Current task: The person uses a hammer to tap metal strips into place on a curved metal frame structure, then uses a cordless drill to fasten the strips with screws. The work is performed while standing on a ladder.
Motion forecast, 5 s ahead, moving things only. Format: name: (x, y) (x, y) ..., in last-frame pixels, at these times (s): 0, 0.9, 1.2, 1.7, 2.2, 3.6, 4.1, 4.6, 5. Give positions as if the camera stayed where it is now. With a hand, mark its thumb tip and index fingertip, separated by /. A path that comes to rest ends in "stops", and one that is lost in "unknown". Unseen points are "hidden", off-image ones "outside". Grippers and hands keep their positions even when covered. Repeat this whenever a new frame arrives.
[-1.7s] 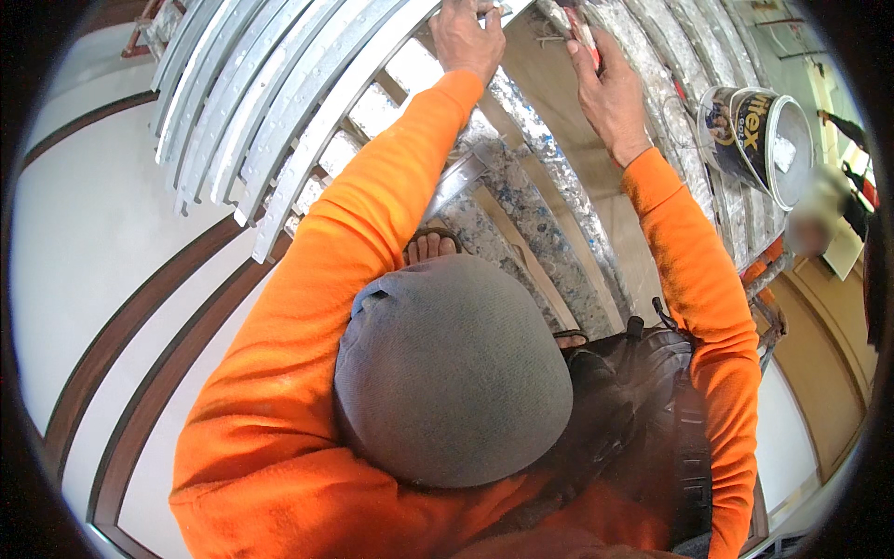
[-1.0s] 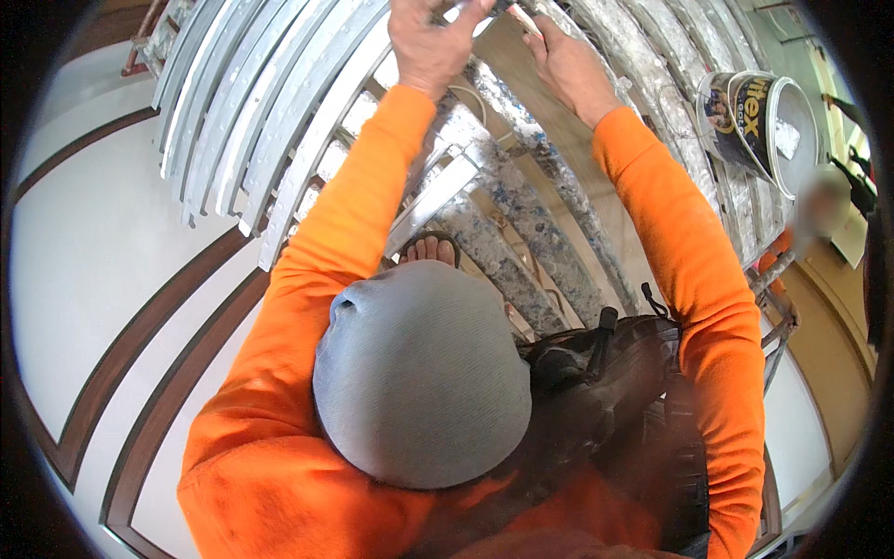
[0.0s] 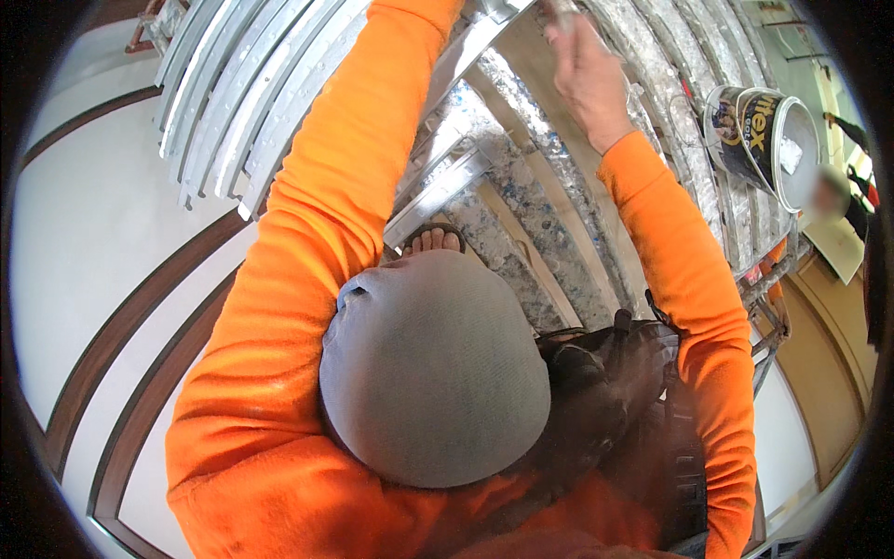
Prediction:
claw hammer with red and black handle: (577, 50) (566, 46) (562, 49) (573, 70) (585, 65) (574, 50) (591, 49) (601, 73) (666, 134)
short silver metal strip: (475, 28) (487, 8) hidden hidden hidden hidden hidden hidden outside
small dark metal punch: hidden hidden hidden (483, 19) (491, 17) (495, 15) (486, 19) (477, 23) (467, 28)
left hand: outside outside (479, 6)/outside (493, 12)/(487, 6) (498, 11)/(490, 11) (501, 13)/(491, 12) (499, 10)/(491, 13) (495, 14)/(491, 11) (500, 17)/(484, 18)
right hand: (550, 34)/(559, 25) (544, 39)/(551, 29) (547, 38)/(550, 30) (551, 42)/(547, 52) (560, 46)/(567, 41) (554, 41)/(562, 29) (567, 28)/(574, 13) (572, 52)/(581, 33) (659, 122)/(671, 108)

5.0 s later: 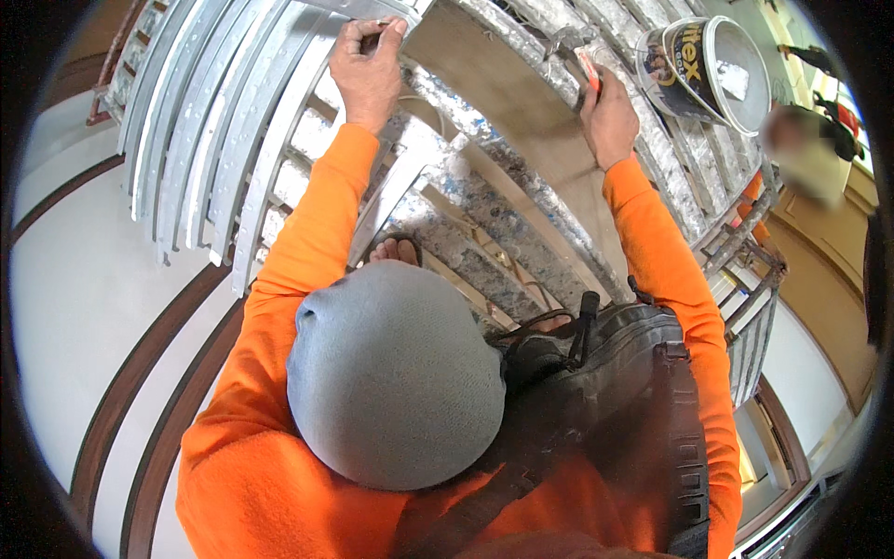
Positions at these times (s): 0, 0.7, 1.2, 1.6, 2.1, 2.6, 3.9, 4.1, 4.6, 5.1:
short silver metal strip: (366, 8) (295, 55) (287, 68) stops
short silver metal strip: (354, 197) (354, 197) (354, 197) (366, 189) (395, 122) (394, 120) (463, 26) stops
small dark metal punch: (372, 41) (262, 120) (283, 125) (301, 130) (327, 137) (335, 96) (401, 10) stops
left hand: (399, 22)/(386, 28) (284, 116)/(274, 120) (366, 199)/(362, 191) (391, 212)/(396, 208) (349, 126)/(347, 122) (353, 87)/(349, 84) (418, 2)/(414, 1) (416, 1)/outside outside/(383, 2) (420, 0)/outside
right hand: (590, 84)/(600, 67) (594, 89)/(608, 66) (434, 212)/(425, 202) (423, 205)/(419, 181) (461, 152)/(456, 102) (464, 142)/(450, 100) (499, 60)/(497, 25) (499, 52)/(495, 18) (493, 51)/(489, 16) (498, 57)/(496, 21)

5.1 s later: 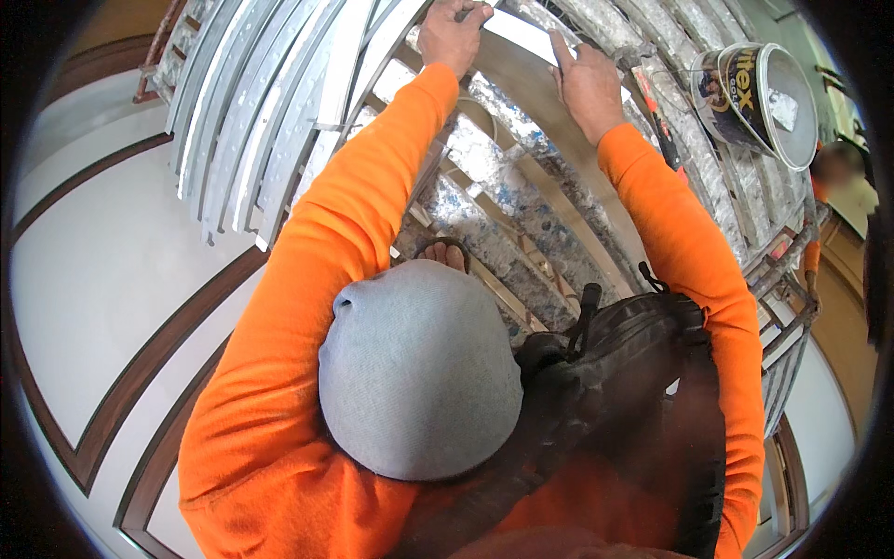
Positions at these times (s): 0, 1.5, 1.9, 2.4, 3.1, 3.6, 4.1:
claw hammer with red and black handle: (652, 109) (652, 109) (652, 109) (651, 102) (609, 60) (582, 53) (586, 51)
short silver metal strip: (525, 36) (520, 12) (540, 16) (553, 26) (534, 15) (518, 8) (520, 11)
small dark metal punch: (462, 14) (427, 0) outside outside outside outside outside
left hand: (480, 6)/(476, 4) outside outside outside outside outside outside
right hand: (557, 69)/(556, 32) (539, 36)/(541, 5) (536, 28)/outside (645, 101)/(656, 92) (606, 57)/(610, 40) (577, 50)/(581, 37) (572, 44)/(582, 31)

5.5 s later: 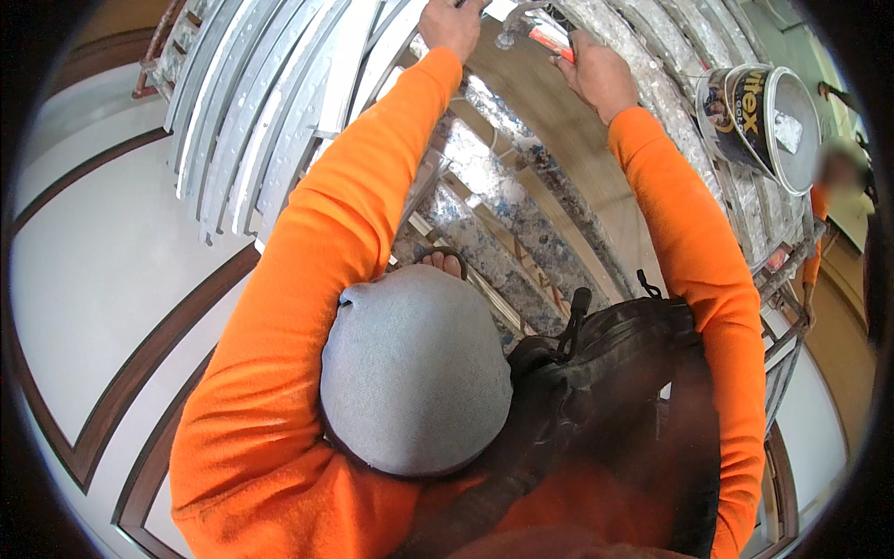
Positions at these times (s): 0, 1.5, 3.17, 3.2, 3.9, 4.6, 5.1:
claw hammer with red and black handle: (570, 56) (582, 53) (557, 42) (555, 42) (574, 32) (545, 36) (602, 69)
right hand: (559, 57)/(576, 46) (569, 38)/(581, 34) (544, 36)/(553, 14) (543, 34)/(551, 14) (543, 24)/(546, 6) (533, 22)/(540, 4) (585, 52)/(596, 40)

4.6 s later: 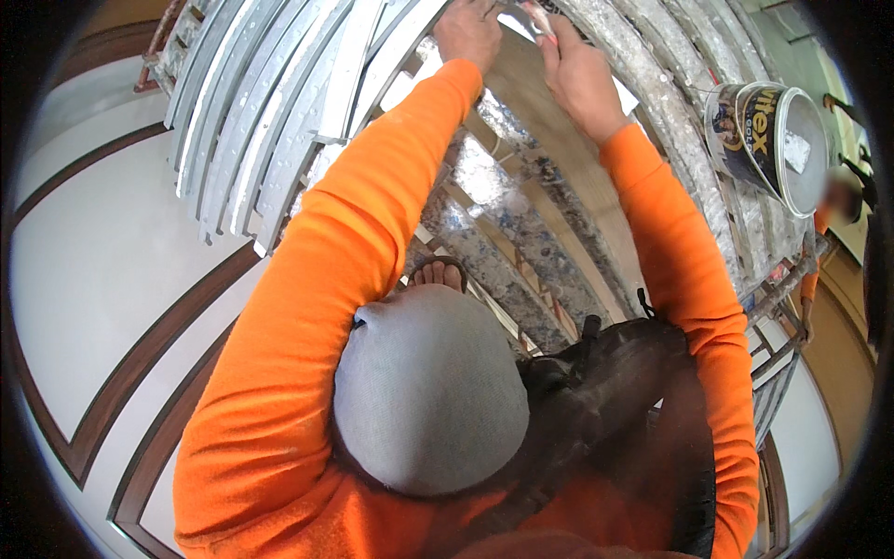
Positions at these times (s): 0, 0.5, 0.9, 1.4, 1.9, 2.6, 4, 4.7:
claw hammer with red and black handle: (556, 45) (612, 81) (597, 68) (564, 38) (577, 30) (603, 78) (663, 105) (586, 184)
short silver metal strip: (535, 31) (552, 40) (546, 37) (530, 25) (530, 28) (547, 36) (643, 37) (643, 55)
short silver metal strip: (420, 195) (420, 195) (420, 195) (420, 195) (420, 195) (420, 195) (420, 195) (448, 142)
small dark metal punch: hidden (468, 7) hidden hidden hidden (462, 1) hidden (420, 188)
left hand: (490, 6)/outside outside (489, 0)/outside (493, 4)/outside (487, 5)/outside outside (381, 122)/(375, 114) (444, 186)/(447, 178)
right hand: (544, 30)/(552, 12) (596, 63)/(607, 50) (580, 54)/(588, 40) (549, 18)/(555, 10) (558, 5)/outside (581, 84)/(606, 62) (642, 69)/(663, 82) (561, 161)/(561, 155)

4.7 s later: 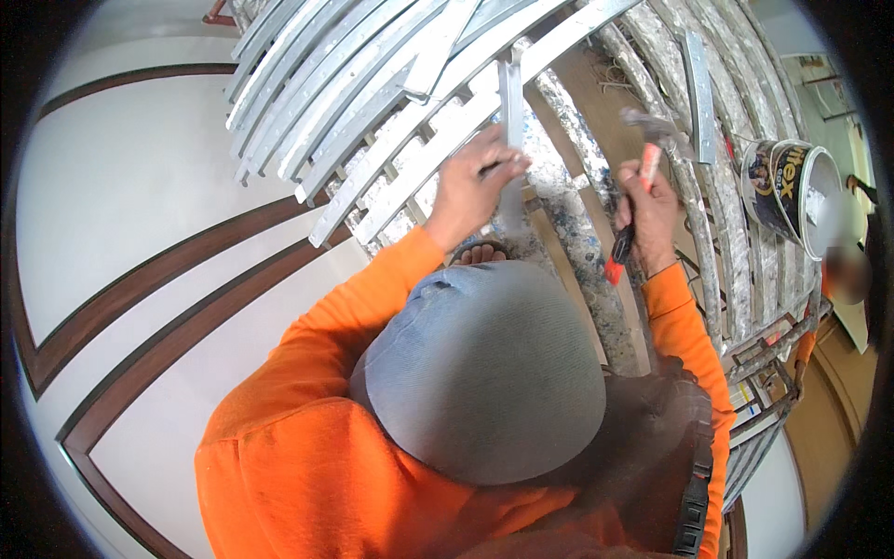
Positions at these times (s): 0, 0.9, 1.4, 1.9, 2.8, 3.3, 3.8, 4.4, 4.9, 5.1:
claw hammer with red and black handle: (638, 196) (605, 187) (618, 185) (671, 147) (666, 138) (667, 136) (665, 141) (659, 137) (670, 131) (669, 131)
short silver metal strip: (511, 140) (554, 119) (564, 111) (620, 81) stops
small dark metal punch: (490, 168) (484, 134) (471, 104) (491, 111) (491, 102) (557, 36) (558, 40) stops
left hand: (514, 171)/(518, 165) (505, 133)/(503, 128) (485, 105)/(482, 98) (504, 108)/(504, 101) (514, 97)/(511, 90) (578, 38)/(577, 33) (580, 41)/(578, 37) (581, 46)/(579, 40) (575, 42)/(571, 37) (576, 44)/(572, 39)
right hand: (621, 171)/(620, 167) (590, 189)/(609, 173) (610, 182)/(621, 165) (664, 145)/(674, 126) (655, 125)/(667, 117) (655, 133)/(670, 120) (653, 133)/(666, 121) (647, 127)/(660, 119) (654, 115)/(666, 113) (652, 112)/(662, 111)

